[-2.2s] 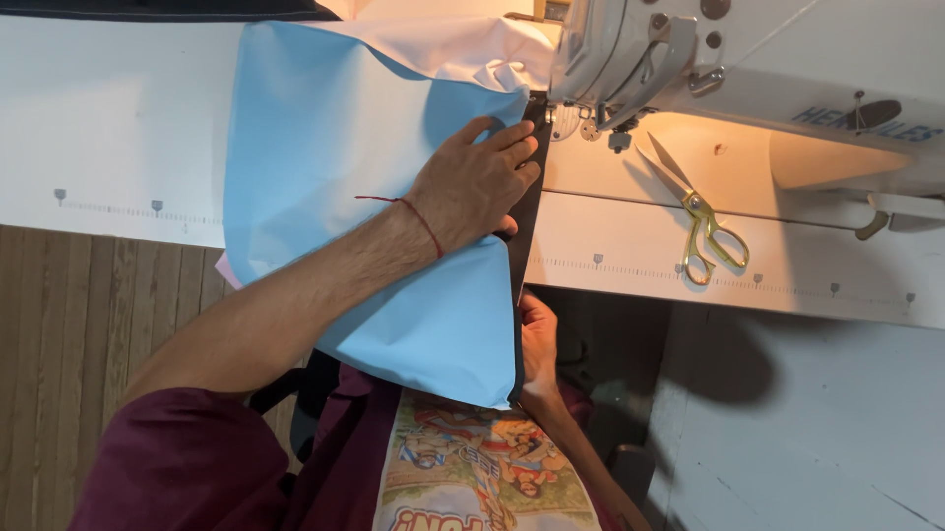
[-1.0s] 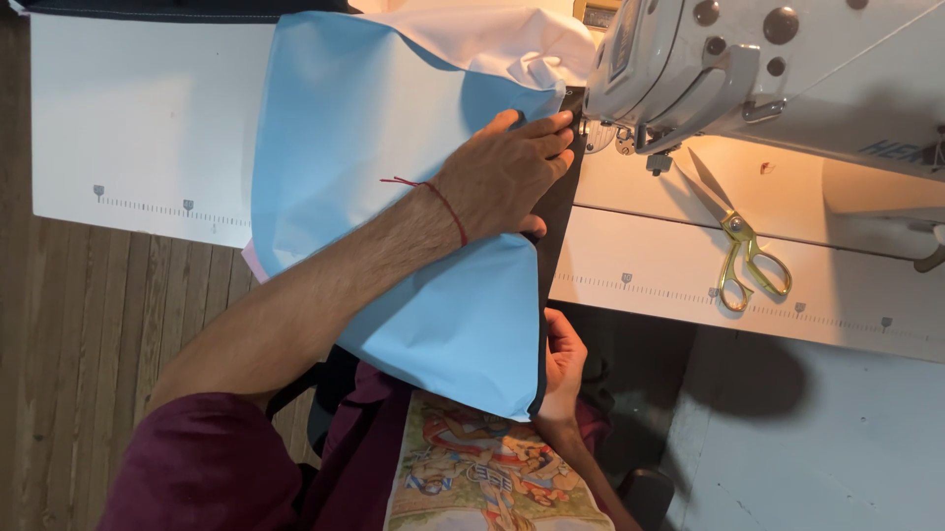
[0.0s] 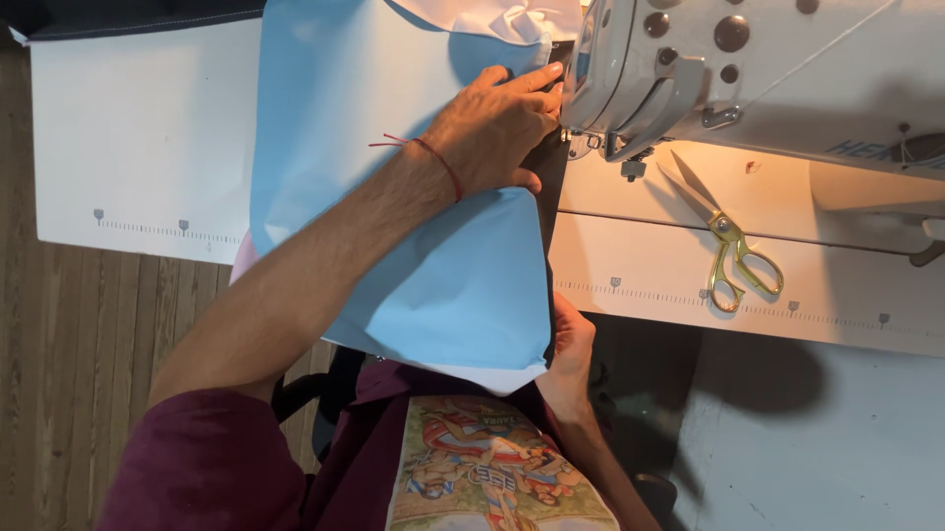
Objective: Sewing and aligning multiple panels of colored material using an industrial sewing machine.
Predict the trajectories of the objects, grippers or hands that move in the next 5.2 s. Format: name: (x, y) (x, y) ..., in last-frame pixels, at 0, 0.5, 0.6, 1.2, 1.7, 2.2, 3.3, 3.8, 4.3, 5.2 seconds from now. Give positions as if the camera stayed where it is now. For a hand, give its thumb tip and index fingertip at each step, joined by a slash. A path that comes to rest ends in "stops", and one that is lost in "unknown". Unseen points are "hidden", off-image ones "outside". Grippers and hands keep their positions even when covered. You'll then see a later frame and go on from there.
blue, white, black and pink fabric panel assembly: (406, 177) (403, 170) (400, 171) (394, 163) (394, 164) (395, 164) (397, 158) (402, 156) (398, 159) (407, 155)
blue, white, black and pink fabric panel assembly: (133, 15) (133, 15) (133, 15) (133, 15) (133, 15) (133, 15) (133, 15) (133, 15) (89, 19) (51, 22)
left hand: (535, 198)/(535, 127) (537, 178)/(543, 108) (538, 175)/(533, 138) (527, 236)/(508, 193) (515, 270)/(486, 200) (511, 286)/(490, 204) (515, 273)/(492, 190) (517, 253)/(512, 169) unknown
right hand: (507, 329)/(516, 292) (535, 303)/(537, 282) (542, 302)/(535, 283) (530, 304)/(539, 287) (532, 305)/(551, 277) (562, 295)/(552, 237) (568, 307)/(555, 230) (564, 279)/(558, 214) (565, 282)/(553, 200) (561, 281)/(556, 205)

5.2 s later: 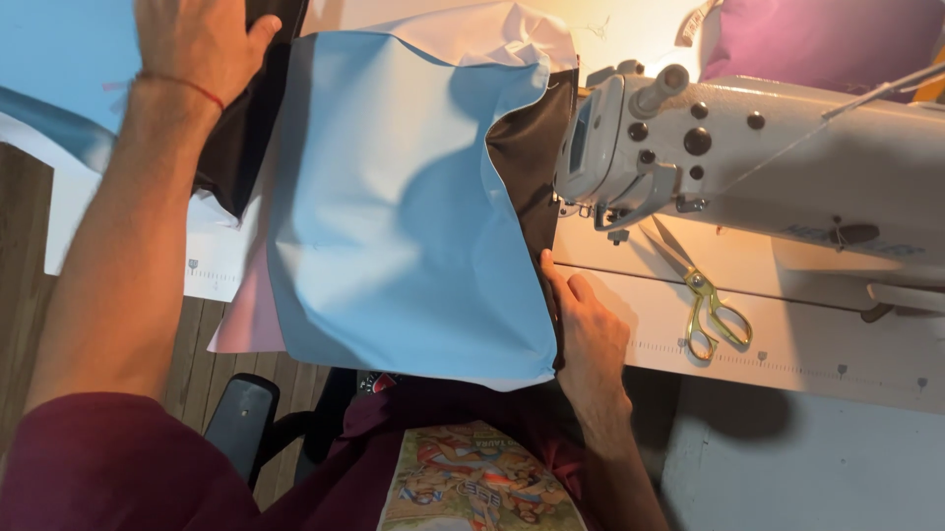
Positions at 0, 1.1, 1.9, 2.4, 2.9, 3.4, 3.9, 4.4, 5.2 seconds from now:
blue, white, black and pink fabric panel assembly: (416, 204) (417, 176) (418, 145) (425, 137) (430, 164) (433, 202) (413, 209) (417, 218) (392, 214)
blue, white, black and pink fabric panel assembly: (111, 81) (160, 133) stops
left hand: (271, 27)/(236, 4) (510, 233)/(549, 165) (515, 202)/(557, 130) (519, 181)/(557, 119) (534, 354)/(577, 309) (540, 317)/(531, 306) (517, 352)/(537, 326) (517, 373)/(522, 342) (507, 355)/(503, 347)
right hand: (554, 323)/(550, 253) (552, 290)/(553, 241) (556, 262)/(560, 209) (567, 268)/(561, 228) (575, 316)/(572, 305) (531, 371)/(544, 341) (522, 403)/(542, 354) (545, 404)/(563, 390) (436, 390)/(445, 363)

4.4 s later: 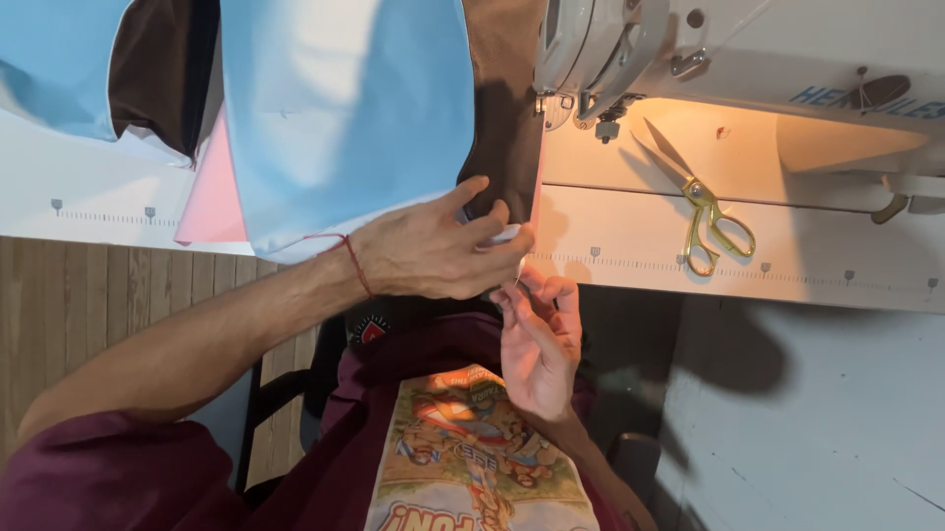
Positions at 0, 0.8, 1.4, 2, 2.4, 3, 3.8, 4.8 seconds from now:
blue, white, black and pink fabric panel assembly: (369, 111) (347, 116) (347, 122) (347, 123) (347, 118) (345, 102) (336, 83) (341, 72)
left hand: (493, 280)/(497, 247) (483, 265)/(478, 257) (477, 271)/(489, 247) (478, 265)/(492, 249) (478, 251)/(490, 235) (488, 214)/(494, 204) (491, 167)/(496, 161) (502, 142)/(500, 127)
right hand: (524, 311)/(542, 295) (414, 310)/(422, 283) (496, 341)/(486, 313) (530, 240)/(523, 204) (531, 228)/(520, 193) (531, 199)/(524, 158) (554, 175)/(530, 123) (842, 250)/(882, 245)

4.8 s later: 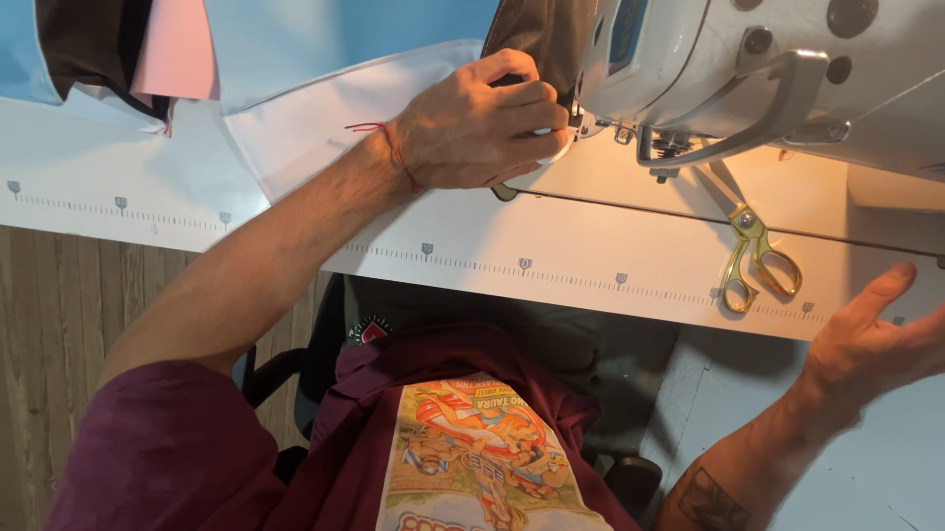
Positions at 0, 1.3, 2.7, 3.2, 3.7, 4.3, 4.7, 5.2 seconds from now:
blue, white, black and pink fabric panel assembly: (376, 52) (388, 31) (401, 26) (400, 23) (409, 18) (375, 131) (373, 213) (397, 246)
left hand: (549, 147)/(549, 131) (555, 134)/(560, 120) (565, 133)/(570, 122) (569, 166)/(577, 132) (389, 52)/outside (303, 146)/(322, 131) (407, 521)/(446, 481) (413, 136)/(399, 100)

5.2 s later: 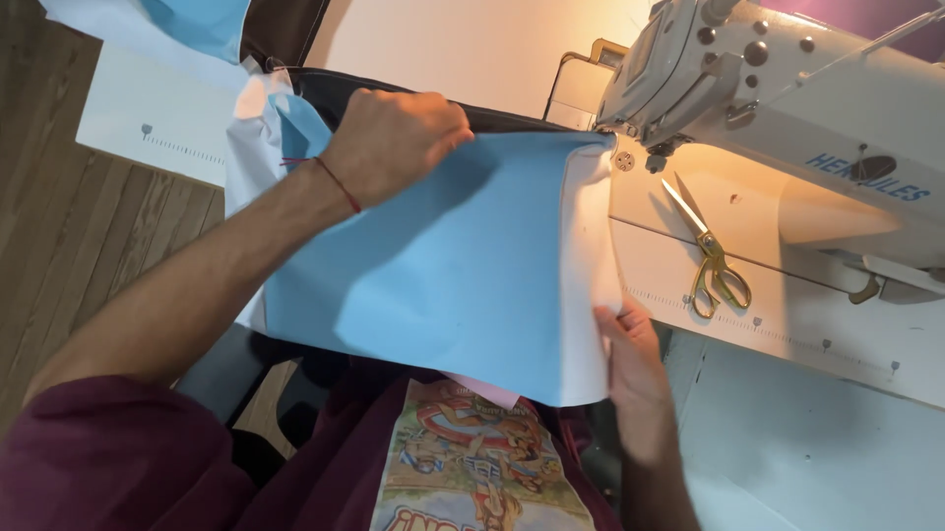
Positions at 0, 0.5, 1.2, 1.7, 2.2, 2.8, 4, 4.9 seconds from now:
blue, white, black and pink fabric panel assembly: (436, 243) (397, 258) (387, 244) (375, 230) (380, 223) (372, 220) (371, 203) (368, 199)
left hand: (466, 147)/(457, 122) (504, 195)/(511, 179) (542, 252)/(550, 154) (536, 239)/(549, 157) (539, 237)/(554, 158) (536, 235)/(550, 160) (535, 222)/(547, 146) (535, 219)/(546, 142)
right hand: (598, 311)/(587, 291) (516, 321)/(523, 314) (534, 328)/(522, 327) (500, 336)/(496, 327) (501, 330)/(496, 324) (504, 333)/(516, 325) (500, 328)/(491, 319) (501, 324)/(493, 316)

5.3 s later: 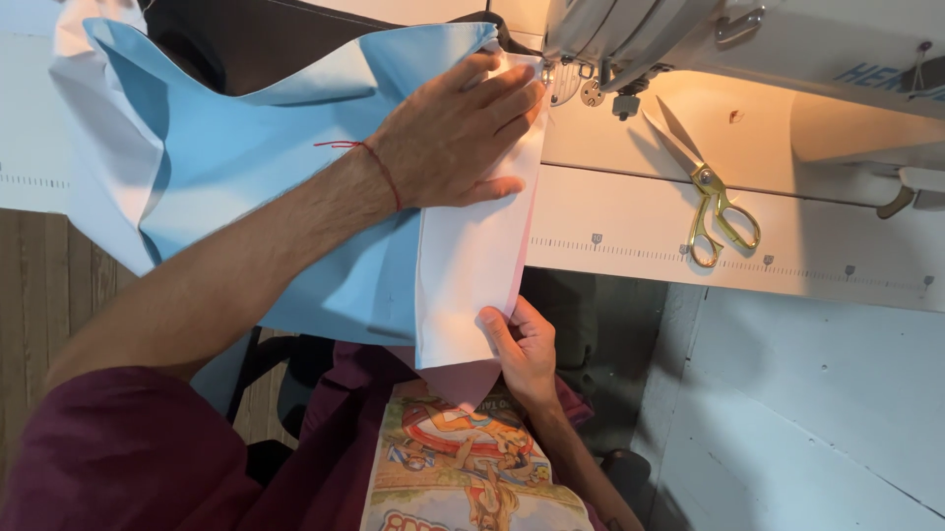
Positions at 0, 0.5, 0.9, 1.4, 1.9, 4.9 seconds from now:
left hand: (516, 190)/(519, 95) (513, 212)/(521, 121) (511, 225)/(524, 133) stops

